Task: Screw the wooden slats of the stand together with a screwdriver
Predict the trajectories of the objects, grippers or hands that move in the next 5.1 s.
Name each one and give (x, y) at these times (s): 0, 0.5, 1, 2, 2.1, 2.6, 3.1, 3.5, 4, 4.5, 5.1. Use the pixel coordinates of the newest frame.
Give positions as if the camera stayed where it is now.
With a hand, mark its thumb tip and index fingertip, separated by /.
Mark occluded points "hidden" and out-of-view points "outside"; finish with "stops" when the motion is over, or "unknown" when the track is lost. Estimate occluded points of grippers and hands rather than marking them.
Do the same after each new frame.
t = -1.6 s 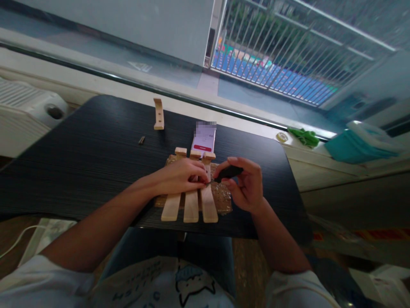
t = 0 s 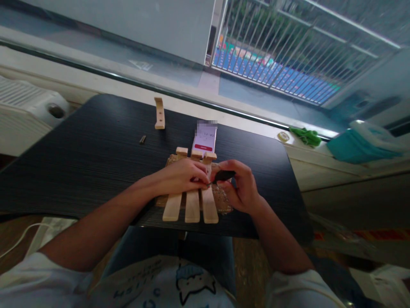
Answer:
black-handled screwdriver: (223, 176) (221, 179) (220, 182) (219, 186) (218, 183) (218, 179) (215, 177) (212, 180) (217, 180) stops
left hand: (208, 185)/(200, 192) (208, 185)/(206, 191) (207, 185)/(208, 191) (205, 185)/(204, 191) (203, 185)/(203, 191) (205, 183)/(205, 187) (206, 182)/(198, 187) (209, 183)/(208, 183) (206, 184)/(206, 186) (207, 184)/(205, 187) (204, 182)/(200, 188)
right hand: (218, 185)/(219, 165) (219, 187)/(217, 169) (214, 190)/(208, 176) (212, 194)/(203, 180) (216, 192)/(208, 174) (220, 187)/(207, 172) (218, 185)/(209, 168) (211, 189)/(205, 171) (212, 190)/(211, 171) (213, 190)/(218, 171) (221, 187)/(209, 171)

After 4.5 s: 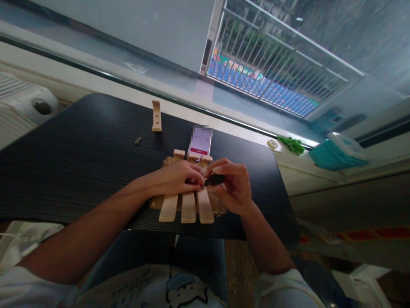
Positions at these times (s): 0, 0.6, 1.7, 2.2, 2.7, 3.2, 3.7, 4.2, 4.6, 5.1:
left hand: (202, 187)/(200, 190) (199, 186)/(195, 191) (191, 183)/(196, 194) stops
right hand: (209, 191)/(214, 172) (216, 188)/(206, 173) (212, 189)/(204, 172) (209, 190)/(204, 173) (208, 190)/(207, 171) (209, 191)/(208, 176) (217, 187)/(212, 173) (213, 187)/(213, 172) (210, 190)/(214, 174) (210, 191)/(216, 175)

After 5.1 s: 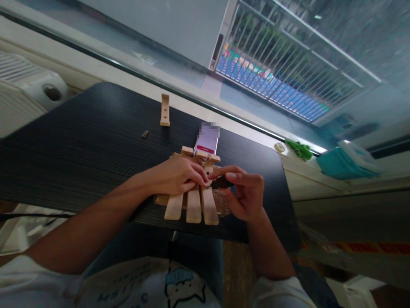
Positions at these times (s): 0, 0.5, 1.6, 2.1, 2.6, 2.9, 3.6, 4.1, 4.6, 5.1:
right hand: (219, 193)/(228, 177) (223, 193)/(217, 176) (214, 195)/(220, 176) (228, 189)/(222, 177) (220, 191)/(220, 177) (219, 190)/(221, 175) (220, 193)/(223, 177) (217, 193)/(215, 175) (214, 196)/(218, 177) (214, 194)/(227, 174)

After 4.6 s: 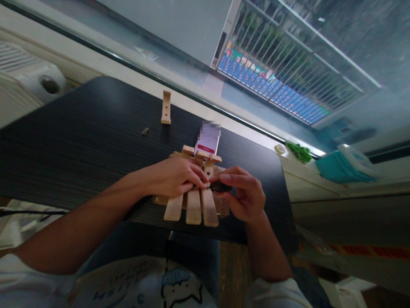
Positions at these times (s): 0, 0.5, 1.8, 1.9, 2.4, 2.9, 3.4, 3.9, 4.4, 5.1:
right hand: (215, 197)/(220, 178) (215, 195)/(230, 176) (227, 194)/(230, 178) (229, 192)/(230, 177) (223, 195)/(218, 177) (219, 196)/(217, 178) (215, 198)/(220, 181) (213, 198)/(226, 178) (213, 194)/(229, 174) (220, 196)/(216, 185)

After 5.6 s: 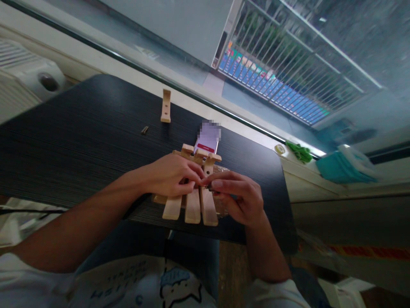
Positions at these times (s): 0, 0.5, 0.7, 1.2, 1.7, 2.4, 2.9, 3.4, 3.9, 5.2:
black-handled screwdriver: (215, 189) (217, 187) (217, 186) (218, 186) (222, 185) (220, 187) (221, 185) stops
right hand: (214, 197)/(211, 187) (213, 195)/(214, 183) (213, 194)/(216, 181) (210, 195)/(218, 181) (217, 196)/(229, 180) (216, 197)/(211, 178) (215, 195)/(221, 173) (213, 194)/(225, 174) (228, 191)/(226, 176) (220, 192)/(236, 181)

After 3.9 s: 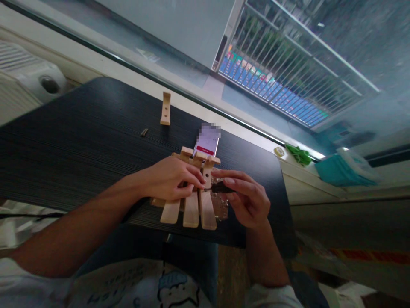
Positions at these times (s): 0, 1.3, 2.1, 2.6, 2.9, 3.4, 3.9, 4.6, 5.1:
right hand: (227, 195)/(224, 181) (219, 195)/(234, 185) (231, 197)/(237, 186) (226, 199)/(232, 185) (222, 197)/(236, 184) (219, 199)/(237, 184) (226, 195)/(231, 182) (220, 193)/(235, 182) (222, 199)/(236, 179)

